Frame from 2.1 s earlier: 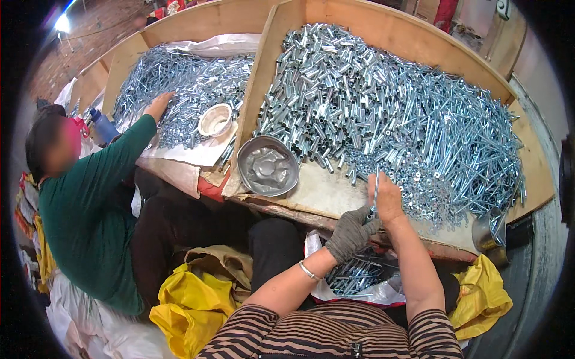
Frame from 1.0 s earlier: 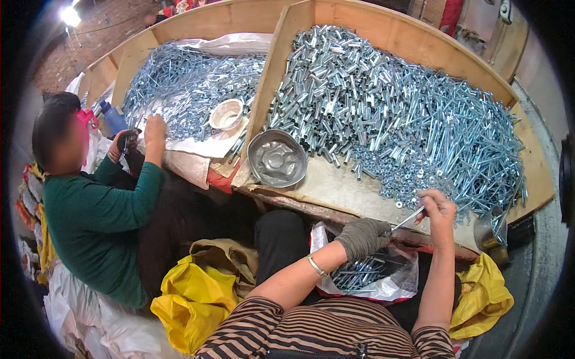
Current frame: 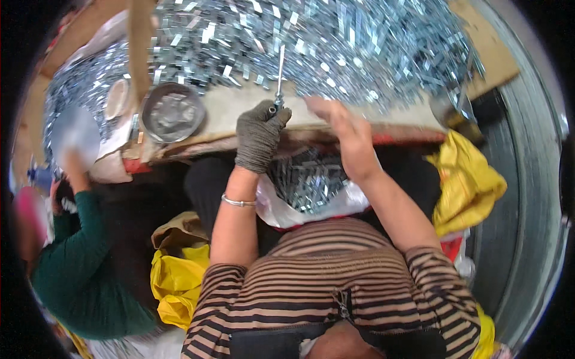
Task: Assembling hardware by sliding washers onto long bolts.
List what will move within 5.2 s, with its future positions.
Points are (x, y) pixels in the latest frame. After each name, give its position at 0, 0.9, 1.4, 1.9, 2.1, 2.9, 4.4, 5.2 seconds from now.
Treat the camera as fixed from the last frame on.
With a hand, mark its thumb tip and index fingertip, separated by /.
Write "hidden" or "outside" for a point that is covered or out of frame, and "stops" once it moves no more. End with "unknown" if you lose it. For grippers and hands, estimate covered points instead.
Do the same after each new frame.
long silver bolt: (280, 77) (352, 132) (343, 147) hidden hidden hidden hidden hidden
long silver bolt: hidden hidden hidden hidden hidden (352, 127) (310, 134) (297, 105)
short metal sleeve: (271, 110) (298, 148) (314, 170) (310, 157) (309, 151) (302, 130) (293, 123) (311, 140)
left hand: (292, 119)/(281, 119) (325, 155)/(322, 148) (326, 185)/(324, 178) (328, 133)/(332, 138) (331, 131)/(331, 133) (286, 118)/(299, 120) (273, 109)/(287, 113) (317, 125)/(315, 134)
right hand: (335, 117)/(309, 114) (348, 125)/(348, 138) (341, 155)/(347, 157) (417, 96)/(414, 88) (422, 88)/(422, 82) (397, 119)/(386, 115) (338, 154)/(332, 169) (368, 105)/(369, 104)

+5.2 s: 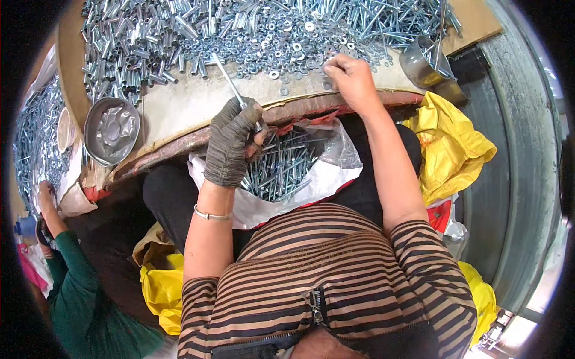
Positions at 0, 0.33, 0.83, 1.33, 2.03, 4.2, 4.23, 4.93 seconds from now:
long silver bolt: (232, 86) (234, 85) (297, 101) (276, 86) (282, 88) (317, 111) (317, 111) hidden
left hand: (258, 105)/(259, 114) (258, 104)/(257, 116) (277, 134)/(270, 127) (270, 123)/(265, 117) (273, 118)/(266, 116) (304, 145)/(301, 125) (304, 145)/(301, 127) (182, 101)/(190, 95)
right hand: (322, 69)/(323, 67) (320, 89)/(328, 84) (327, 80)/(321, 78) (290, 51)/(274, 61) (297, 55)/(298, 52) (303, 112)/(315, 125) (303, 113)/(313, 125) (318, 96)/(320, 96)

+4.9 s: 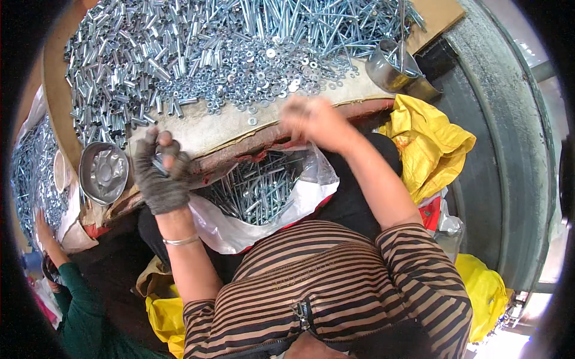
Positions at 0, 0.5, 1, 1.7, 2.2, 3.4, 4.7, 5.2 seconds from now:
long silver bolt: hidden hidden hidden (220, 126) (214, 146) (180, 131) stops
short metal sleeve: (160, 165) (175, 162) (195, 151) (194, 138) (227, 160) (209, 147) stops
left hand: (162, 142)/(169, 135) (171, 137)/(178, 139) (178, 137)/(186, 128) (178, 136)/(187, 129) (214, 145)/(222, 150) (202, 133)/(209, 139) stops
right hand: (285, 120)/(288, 119) (331, 55)/(323, 50) (331, 42)/(328, 36) (236, 119)/(231, 114) (229, 170)/(235, 181) (270, 95)/(272, 90) (223, 111)/(224, 106) (256, 122)/(258, 115)

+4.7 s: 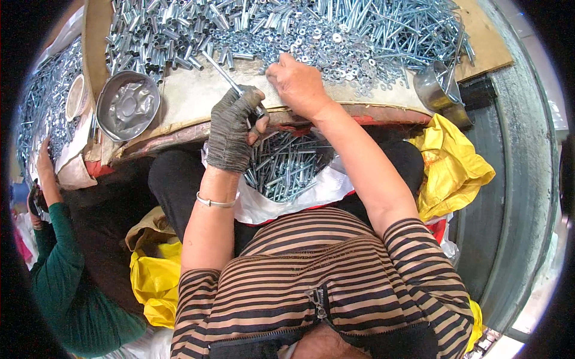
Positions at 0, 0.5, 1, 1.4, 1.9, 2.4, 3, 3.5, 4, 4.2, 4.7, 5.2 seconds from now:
long silver bolt: (229, 80) (231, 80) (289, 97) (309, 111) (268, 104) (311, 97) (317, 95) (291, 100) (283, 67) (320, 95) (325, 105) hidden
left hand: (256, 93)/(261, 97) (257, 90)/(262, 96) (275, 126)/(267, 122) (289, 137)/(279, 127) (281, 118)/(275, 116) (302, 131)/(295, 126) (297, 124)/(289, 115) (292, 115)/(283, 106) (274, 112)/(267, 113) (301, 126)/(293, 122) (305, 135)/(297, 132) (280, 129)/(283, 122)
right hand: (274, 77)/(276, 73) (305, 98)/(308, 92) (319, 87)/(321, 83) (338, 89)/(329, 88) (303, 78)/(305, 75) (326, 67)/(321, 69) (320, 91)/(325, 76) (284, 89)/(263, 89) (332, 65)/(314, 67) (318, 75)/(307, 82) (305, 106)/(313, 123) (384, 77)/(389, 79)

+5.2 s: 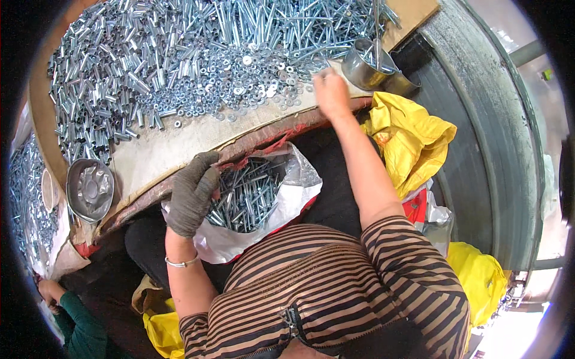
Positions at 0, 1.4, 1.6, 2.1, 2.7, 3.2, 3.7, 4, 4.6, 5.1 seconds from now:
long silver bolt: hidden (213, 130) (210, 137) (223, 121) (175, 161) (173, 143) (180, 140) (180, 140) (176, 142) (230, 136)
short metal sleeve: hidden (185, 146) (178, 149) (189, 163) (204, 169) (202, 170) (206, 171) (208, 169) (205, 169) hidden
left hand: (216, 172)/(218, 163) (167, 154)/(182, 141) (157, 156)/(173, 140) (179, 154)/(198, 137) (177, 157)/(189, 156) (193, 150)/(203, 161) (197, 149)/(209, 157) (200, 150)/(209, 159) (200, 150)/(204, 160) (222, 169)/(212, 168)
right hand: (308, 77)/(315, 78) (246, 112)/(236, 110) (254, 118)/(238, 124) (280, 79)/(259, 91) (210, 175)/(221, 184) (254, 102)/(251, 98) (271, 94)/(264, 91) (252, 95)/(254, 91) (258, 119)/(259, 112) (253, 113)/(255, 113)

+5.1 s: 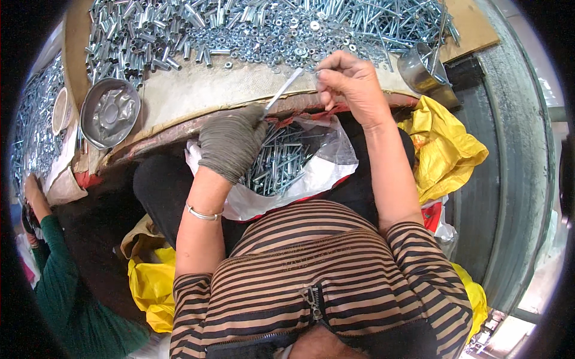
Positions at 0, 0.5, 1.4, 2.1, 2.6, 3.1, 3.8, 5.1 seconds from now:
long silver bolt: (282, 92) (268, 74) (292, 98) (228, 53) (298, 92) (313, 100) hidden hidden
left hand: (265, 121)/(253, 118) (256, 109)/(249, 103) (273, 131)/(264, 123) (251, 102)/(244, 100) (276, 122)/(268, 117) (281, 126)/(275, 123) (222, 81)/(211, 79) (216, 17)/(212, 20)
right hand: (319, 74)/(319, 75) (280, 42)/(258, 58) (317, 78)/(311, 75) (292, 94)/(253, 92) (308, 77)/(288, 83) (310, 92)/(307, 111) (308, 111)/(311, 99) (321, 90)/(320, 87)

